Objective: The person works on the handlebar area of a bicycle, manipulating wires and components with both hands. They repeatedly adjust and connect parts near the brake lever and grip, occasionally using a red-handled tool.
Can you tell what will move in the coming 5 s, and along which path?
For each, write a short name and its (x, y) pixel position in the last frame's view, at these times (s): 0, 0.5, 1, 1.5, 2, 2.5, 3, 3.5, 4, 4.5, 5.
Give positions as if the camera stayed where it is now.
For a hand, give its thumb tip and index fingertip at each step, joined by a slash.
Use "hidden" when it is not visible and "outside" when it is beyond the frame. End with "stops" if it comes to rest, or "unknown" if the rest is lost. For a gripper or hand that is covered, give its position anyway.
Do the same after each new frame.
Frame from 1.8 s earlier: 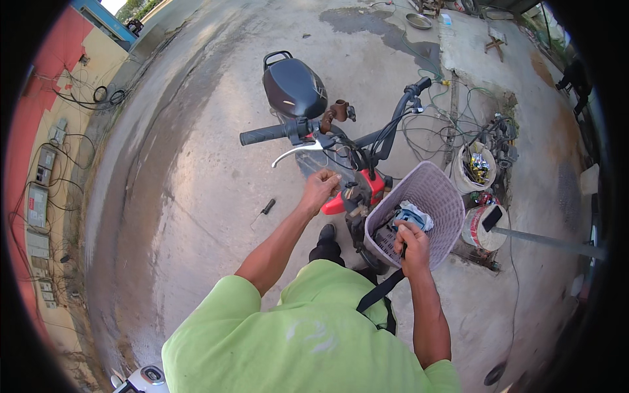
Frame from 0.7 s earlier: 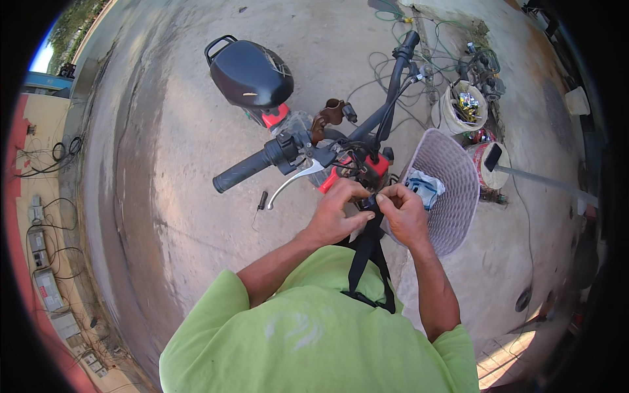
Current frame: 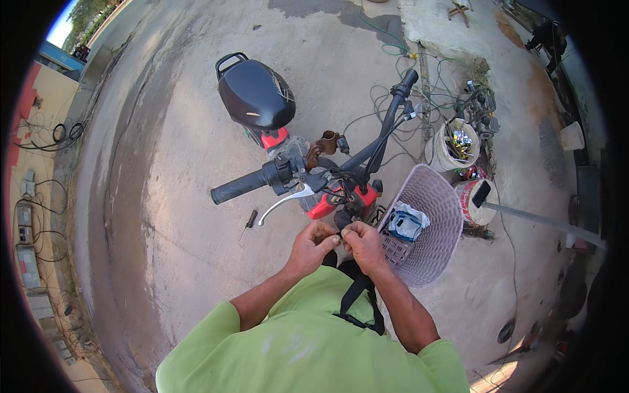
roll of black electrical tape: (340, 242) (343, 236) (339, 238) (342, 236) (342, 234) (339, 236) (333, 224) (338, 228) (357, 210) (350, 212) (344, 209)
left hand: (336, 238)/(335, 233) (340, 238)/(337, 236) (334, 242)/(334, 238) (343, 241)/(335, 242) (340, 241)/(326, 240) (335, 222)/(339, 233) (329, 211)/(336, 227) (332, 215)/(346, 229) (330, 196)/(330, 190) (334, 190)/(335, 185) (333, 189)/(332, 184)
right hand: (343, 230)/(343, 235) (346, 228)/(346, 232) (344, 227)/(344, 232) (348, 230)/(352, 231) (347, 228)/(349, 230) (359, 217)/(355, 217) (368, 220)/(361, 216) (349, 216)/(344, 217) (364, 195)/(358, 196) (349, 197)/(345, 199) (349, 191)/(345, 192)

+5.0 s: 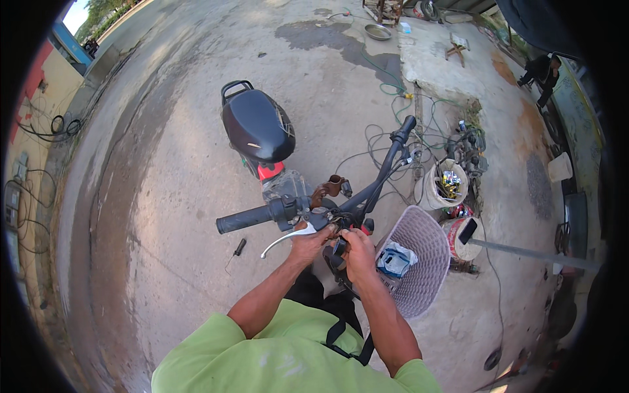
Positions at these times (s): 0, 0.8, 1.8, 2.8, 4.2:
left hand: (330, 227)/(330, 223) (328, 227)/(328, 221) (323, 236)/(325, 226) (320, 232)/(324, 225) (314, 231)/(316, 221)
right hand: (345, 231)/(342, 231) (347, 231)/(338, 232) (337, 224)/(333, 225) (335, 228)/(333, 231) (327, 234)/(333, 228)

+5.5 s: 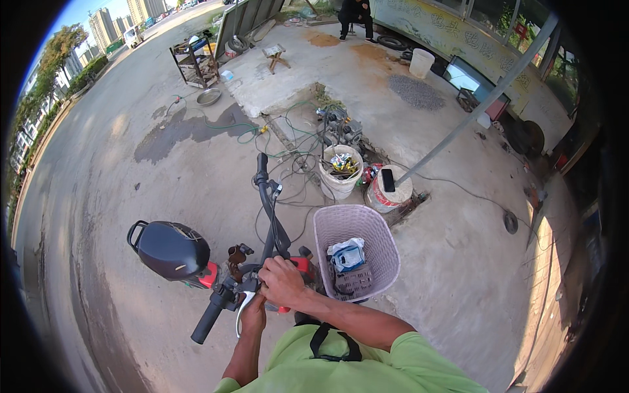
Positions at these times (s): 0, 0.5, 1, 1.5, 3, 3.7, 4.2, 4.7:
roll of black electrical tape: hidden (273, 288) (273, 298) (276, 300) (260, 295) (271, 289) stops
right hand: (265, 284)/(264, 277) (271, 289)/(268, 283) (275, 306)/(265, 286) (279, 313)/(267, 291) (268, 287)/(267, 279) (268, 284)/(267, 281) (269, 289)/(265, 282) (264, 277)/(268, 267)

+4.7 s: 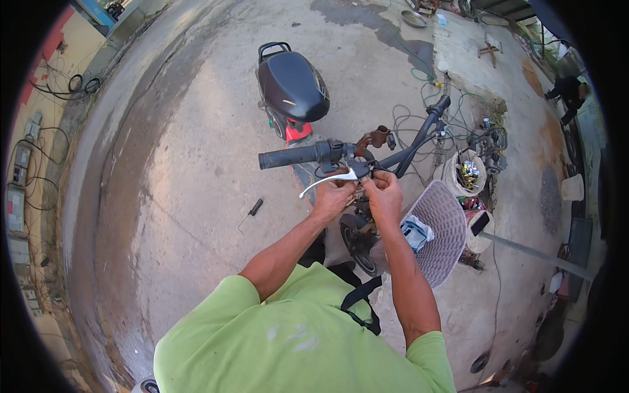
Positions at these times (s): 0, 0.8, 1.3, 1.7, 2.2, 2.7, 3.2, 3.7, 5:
right hand: (367, 178)/(375, 174) (354, 201)/(363, 198) (364, 182)/(357, 178) (368, 184)/(363, 180) (370, 176)/(364, 173) (364, 178)/(358, 183) (362, 196)/(361, 191) (355, 192)/(354, 185) (364, 183)/(361, 183)

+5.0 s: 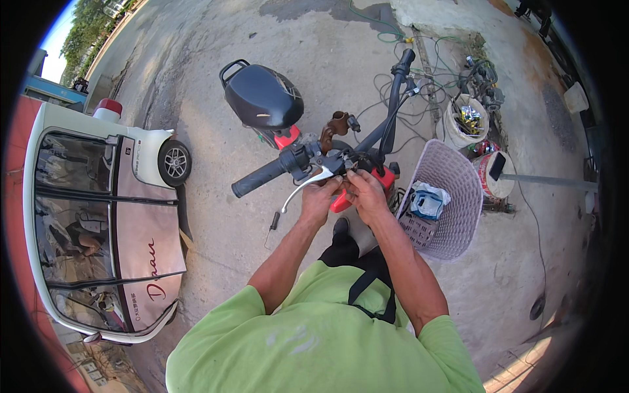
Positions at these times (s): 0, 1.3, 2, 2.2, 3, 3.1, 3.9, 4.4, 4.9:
right hand: (350, 172)/(348, 173) (349, 196)/(355, 190) (351, 170)/(346, 166) (352, 170)/(346, 167) (341, 173)/(349, 173) (343, 176)/(349, 175) (351, 190)/(357, 181) (353, 189)/(354, 192) (356, 190)/(356, 193)

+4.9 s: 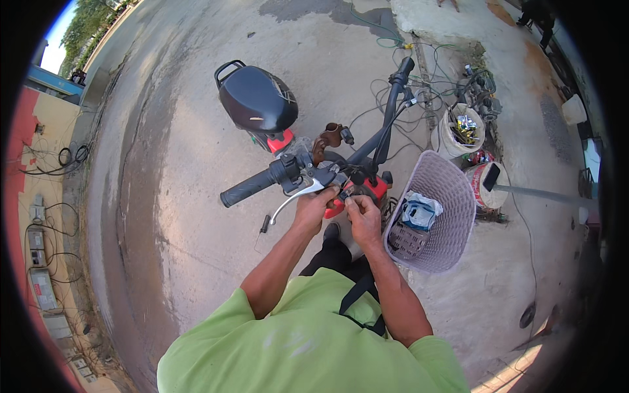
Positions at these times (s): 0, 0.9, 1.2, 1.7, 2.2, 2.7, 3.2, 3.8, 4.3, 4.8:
right hand: (346, 201)/(346, 204) (336, 181)/(331, 184) (333, 178)/(332, 183) (332, 179)/(326, 175) (326, 185)/(339, 180) (333, 184)/(337, 187) (353, 209)/(357, 208) (348, 209)/(352, 198) (340, 186)/(339, 178) (340, 184)/(339, 184)

